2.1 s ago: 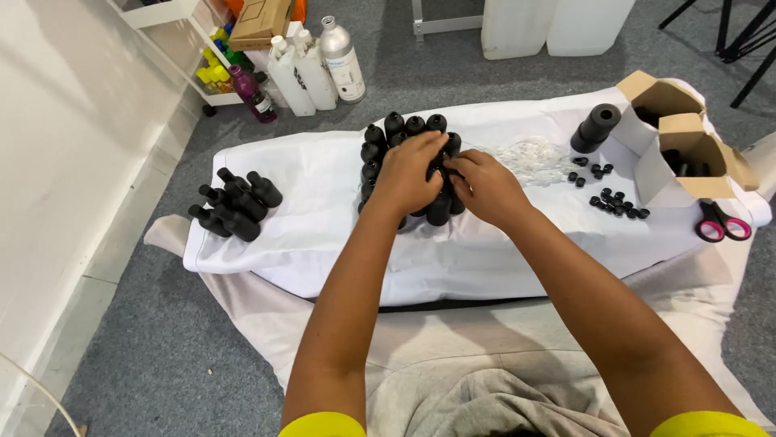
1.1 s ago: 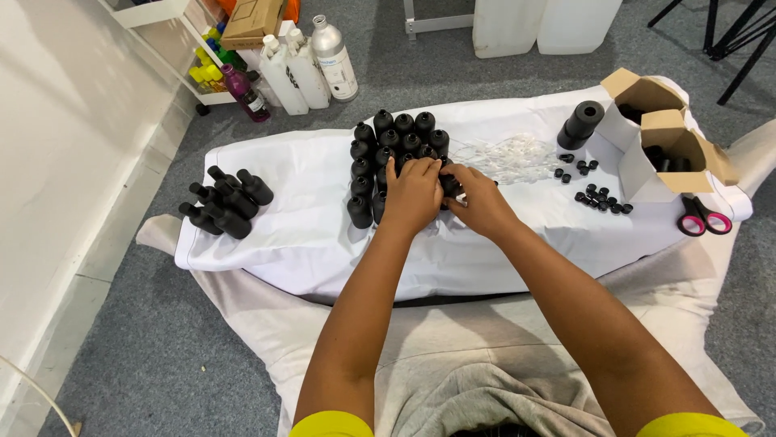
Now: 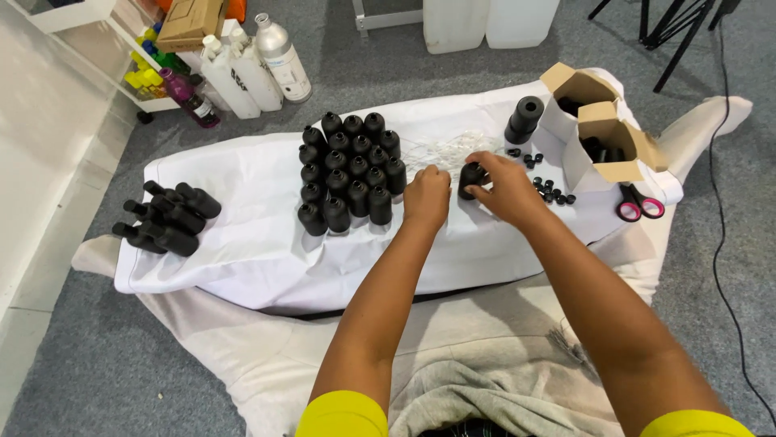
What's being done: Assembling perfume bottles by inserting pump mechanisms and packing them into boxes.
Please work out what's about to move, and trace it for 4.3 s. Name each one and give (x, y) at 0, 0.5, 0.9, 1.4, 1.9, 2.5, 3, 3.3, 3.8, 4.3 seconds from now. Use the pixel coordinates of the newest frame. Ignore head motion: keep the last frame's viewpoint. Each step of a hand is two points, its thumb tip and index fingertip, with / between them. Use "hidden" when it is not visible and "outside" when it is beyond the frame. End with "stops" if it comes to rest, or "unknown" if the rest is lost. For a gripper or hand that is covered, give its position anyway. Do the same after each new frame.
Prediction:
small black collar ring: (450, 162) (459, 143) (501, 123) (534, 152) (519, 144) hidden hidden hidden hidden hidden
clear spray pump with dip tube: hidden hidden hidden hidden hidden (457, 139) (481, 105) (484, 80) (516, 70) (514, 79)
left hand: (447, 182)/(448, 177) (463, 152)/(458, 147) (487, 132)/(480, 125) (478, 180)/(468, 156) (469, 177)/(449, 147) (443, 134)/(441, 129) (442, 133)/(445, 123) (452, 133)/(455, 126) (448, 151)/(448, 144) (466, 195)/(450, 165)
right hand: (481, 184)/(479, 151) (471, 165)/(473, 133) (503, 132)/(495, 117) (543, 156)/(532, 149) (523, 151)/(518, 144) (465, 143)/(463, 135) (477, 107)/(471, 103) (478, 85)/(489, 69) (515, 73)/(517, 59) (514, 86)/(513, 70)

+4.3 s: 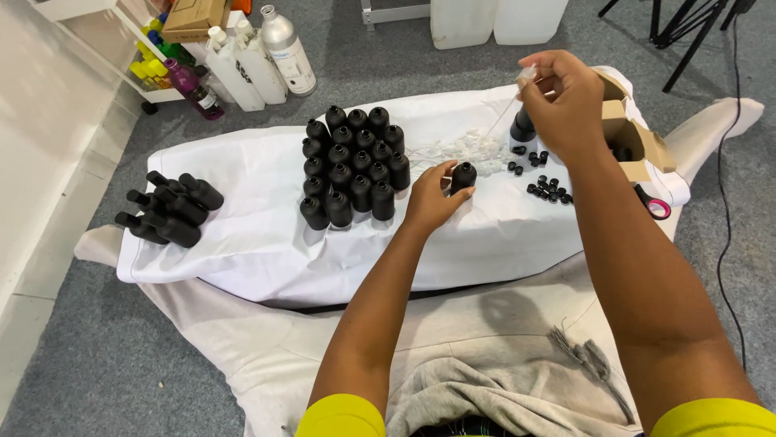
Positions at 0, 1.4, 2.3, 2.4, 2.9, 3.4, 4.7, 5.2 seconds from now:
clear spray pump with dip tube: (525, 76) (482, 119) (479, 122) (477, 124) (473, 128) (473, 130) (465, 139) (462, 142)
right hand: (525, 83)/(525, 67) (486, 128)/(478, 111) (482, 132)/(473, 115) (480, 133)/(471, 117) (480, 137)/(467, 119) (480, 140)/(468, 121) (474, 146)/(460, 130) (471, 149)/(458, 132)

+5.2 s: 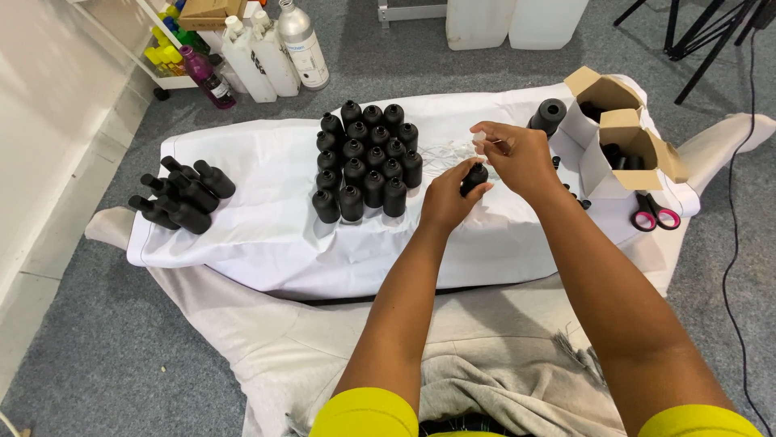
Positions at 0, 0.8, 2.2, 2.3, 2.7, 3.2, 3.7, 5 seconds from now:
clear spray pump with dip tube: (479, 140) (479, 147) (480, 156) (480, 157) (480, 159) stops
right hand: (487, 147)/(475, 130) (486, 154)/(475, 137) (482, 162)/(477, 147) (482, 162)/(478, 147) (481, 164)/(477, 149) (482, 169)/(477, 154) (480, 167)/(475, 155) (483, 162)/(476, 158)

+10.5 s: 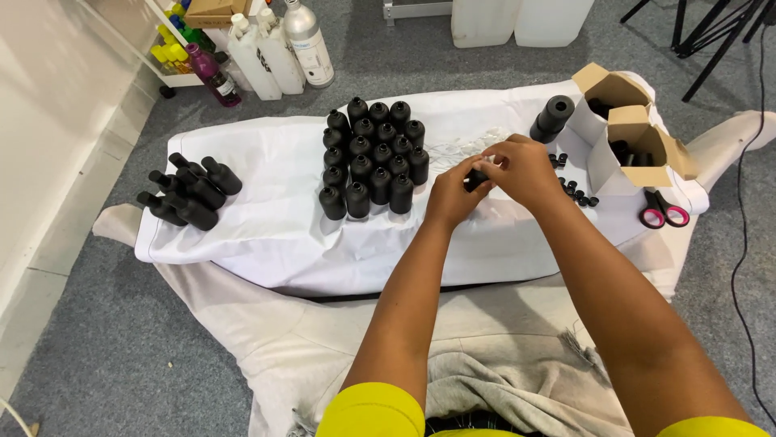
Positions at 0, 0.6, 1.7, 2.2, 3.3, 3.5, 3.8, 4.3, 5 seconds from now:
left hand: (491, 185)/(482, 157) (491, 187)/(482, 160) (490, 188)/(483, 156) (489, 180)/(484, 160) (498, 187)/(483, 155) (501, 187)/(480, 147) (505, 168)/(490, 128) (616, 124)/(621, 77) (625, 133)/(599, 113)
right hand: (485, 165)/(485, 156) (495, 161)/(487, 158) (481, 166)/(491, 163) (484, 173)/(487, 163) (495, 154)/(491, 147) (500, 149)/(495, 141) (553, 118)/(550, 115) (627, 89)/(622, 77) (609, 116)/(605, 104)

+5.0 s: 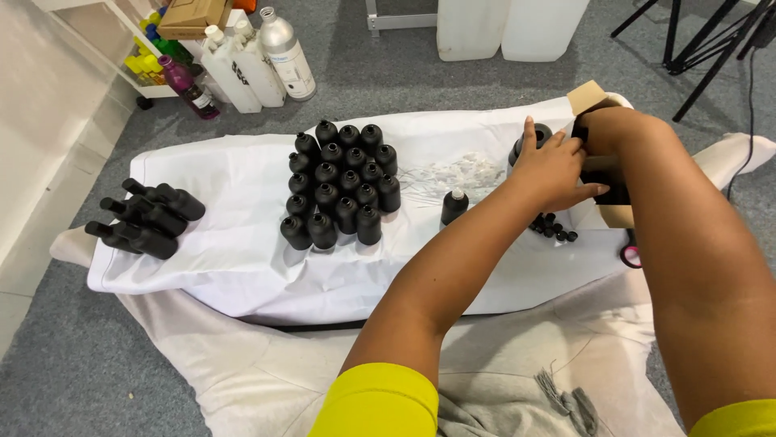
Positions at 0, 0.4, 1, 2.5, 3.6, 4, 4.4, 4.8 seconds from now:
black spray nozzle cap: hidden (583, 132) (599, 113) (452, 178) (485, 191) (477, 193) (480, 189) (467, 194)
left hand: (603, 188)/(577, 160) (599, 189)/(577, 149) (599, 188)/(567, 142) (454, 183)/(453, 172) (469, 216)/(467, 202) (472, 219)/(469, 202) (471, 220)/(467, 201) (471, 220)/(462, 200)
right hand: (591, 157)/(588, 143) (587, 158)/(581, 135) (602, 127)/(591, 116) (458, 198)/(450, 177) (486, 194)/(481, 186) (481, 193)/(476, 185) (486, 187)/(483, 185) (470, 190)/(469, 188)

